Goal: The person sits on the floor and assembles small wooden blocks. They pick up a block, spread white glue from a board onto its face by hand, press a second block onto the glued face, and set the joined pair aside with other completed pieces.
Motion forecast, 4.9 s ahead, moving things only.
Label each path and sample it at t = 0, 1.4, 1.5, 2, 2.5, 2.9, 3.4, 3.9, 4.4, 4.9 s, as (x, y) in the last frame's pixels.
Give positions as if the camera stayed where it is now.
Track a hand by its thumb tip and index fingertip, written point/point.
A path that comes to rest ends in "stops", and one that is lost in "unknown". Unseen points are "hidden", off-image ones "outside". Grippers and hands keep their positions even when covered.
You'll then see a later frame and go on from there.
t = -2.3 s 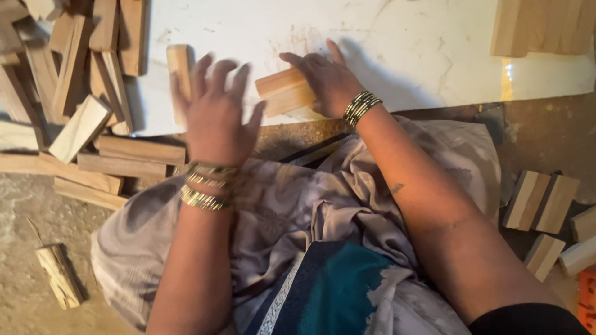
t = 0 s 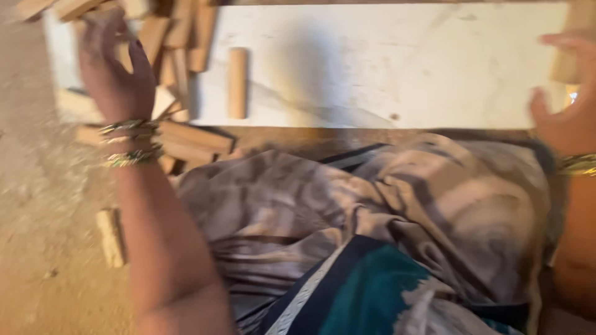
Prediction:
long dark brown wooden block: hidden (289, 25) (343, 58) (287, 66) (319, 88) (329, 90) (332, 91) (332, 90) (329, 83) (300, 69)
left hand: (132, 54)/(120, 31) (273, 57)/(265, 28) (327, 93)/(311, 47) (301, 88)/(278, 66) (312, 134)/(306, 64) (320, 145)/(322, 59) (329, 145)/(325, 62) (331, 144)/(326, 63) (333, 101)/(310, 53) (306, 86)/(284, 47)
right hand: (536, 78)/(564, 34) (364, 90)/(361, 67) (367, 89)/(366, 67) (374, 87)/(378, 65) (349, 107)/(363, 68) (351, 90)/(370, 50) (348, 95)/(364, 46) (343, 115)/(353, 41) (356, 103)/(376, 39) (379, 85)/(395, 43)

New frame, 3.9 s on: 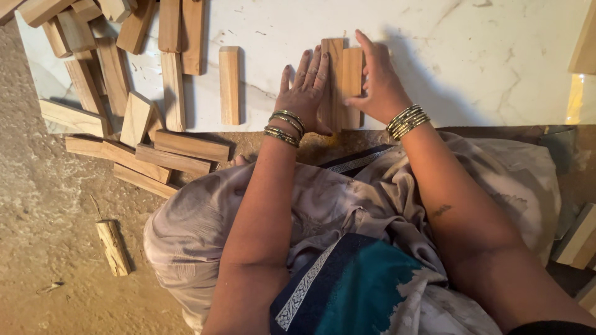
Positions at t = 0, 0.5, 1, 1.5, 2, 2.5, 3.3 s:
long dark brown wooden block: (332, 84) (328, 76) (296, 62) (121, 74) (119, 93) (118, 117) (118, 117)
pale cream wooden block: (137, 119) (137, 119) (137, 119) (137, 119) (167, 66) (362, 114) (373, 90)
left hand: (331, 140)/(324, 55) (333, 94)/(307, 43) (303, 78)/(279, 37) (150, 100)/(123, 69) (162, 32)/(145, 28) (359, 90)/(353, 89) (341, 138)/(339, 59)
right hand: (343, 111)/(352, 31) (356, 96)/(377, 28) (380, 75)/(398, 30) (385, 74)/(401, 33) (442, 96)/(464, 62) (378, 100)/(389, 63) (382, 79)/(398, 45)

